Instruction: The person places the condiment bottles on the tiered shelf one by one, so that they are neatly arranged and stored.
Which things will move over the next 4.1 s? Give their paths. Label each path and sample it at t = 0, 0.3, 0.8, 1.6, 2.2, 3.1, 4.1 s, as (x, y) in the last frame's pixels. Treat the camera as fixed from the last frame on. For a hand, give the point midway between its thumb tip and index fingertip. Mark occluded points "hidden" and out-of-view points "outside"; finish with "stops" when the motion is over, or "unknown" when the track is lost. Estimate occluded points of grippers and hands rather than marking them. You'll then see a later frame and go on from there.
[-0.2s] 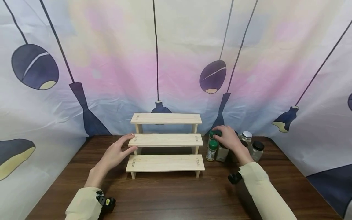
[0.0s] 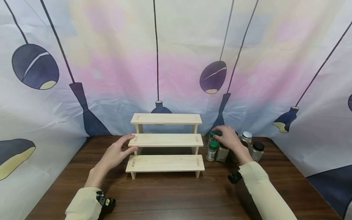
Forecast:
green-capped bottle of tan spice: (212, 137) (212, 137) (211, 134) (210, 118) (196, 112) (172, 110) (151, 108)
right hand: (209, 134) (209, 134) (209, 127) (207, 111) (193, 104) (166, 101) (142, 101)

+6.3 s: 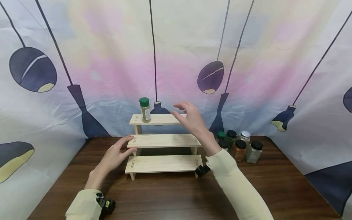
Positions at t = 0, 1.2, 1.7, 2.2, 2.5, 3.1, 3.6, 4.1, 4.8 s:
right hand: (168, 109) (194, 130) (201, 134) (207, 133) (213, 132) (214, 134) (213, 135) (216, 135) (213, 136)

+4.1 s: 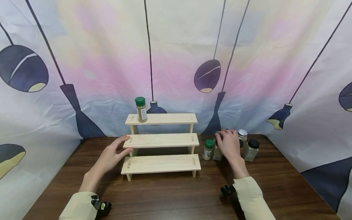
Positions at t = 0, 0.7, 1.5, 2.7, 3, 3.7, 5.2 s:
green-capped bottle of reddish spice: hidden (217, 137) (217, 136) (214, 123) (211, 116) (191, 109) (159, 106)
right hand: (213, 134) (210, 135) (211, 131) (209, 113) (206, 107) (186, 99) (151, 97)

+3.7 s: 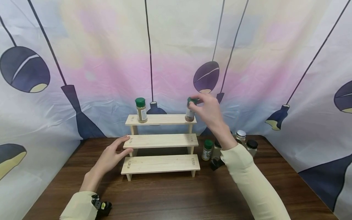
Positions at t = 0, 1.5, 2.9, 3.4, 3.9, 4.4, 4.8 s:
green-capped bottle of reddish spice: (191, 109) (159, 107) stops
right hand: (185, 100) (151, 98) (159, 100) (169, 104) (184, 115) (199, 124) (204, 128)

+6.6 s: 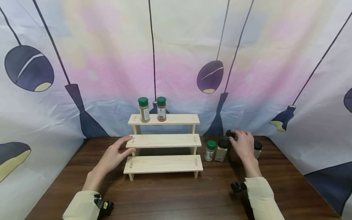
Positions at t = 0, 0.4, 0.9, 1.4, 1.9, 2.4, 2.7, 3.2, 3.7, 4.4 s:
black-capped jar of green herbs: (229, 140) (229, 140) (229, 140) (229, 140) (230, 137) (228, 132) (228, 129) (227, 126) (221, 123) (209, 115)
right hand: (227, 134) (226, 135) (226, 135) (227, 135) (227, 131) (227, 125) (227, 122) (226, 119) (220, 115) (208, 107)

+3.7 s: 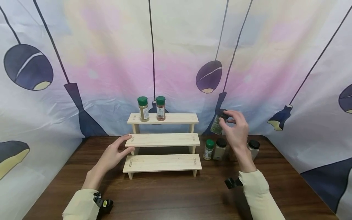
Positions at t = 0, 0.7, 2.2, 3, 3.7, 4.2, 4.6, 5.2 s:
black-capped jar of green herbs: (219, 122) (208, 114) (177, 105) stops
right hand: (219, 114) (207, 106) (173, 96) (174, 98) (178, 99) (190, 111) (195, 119) (204, 126)

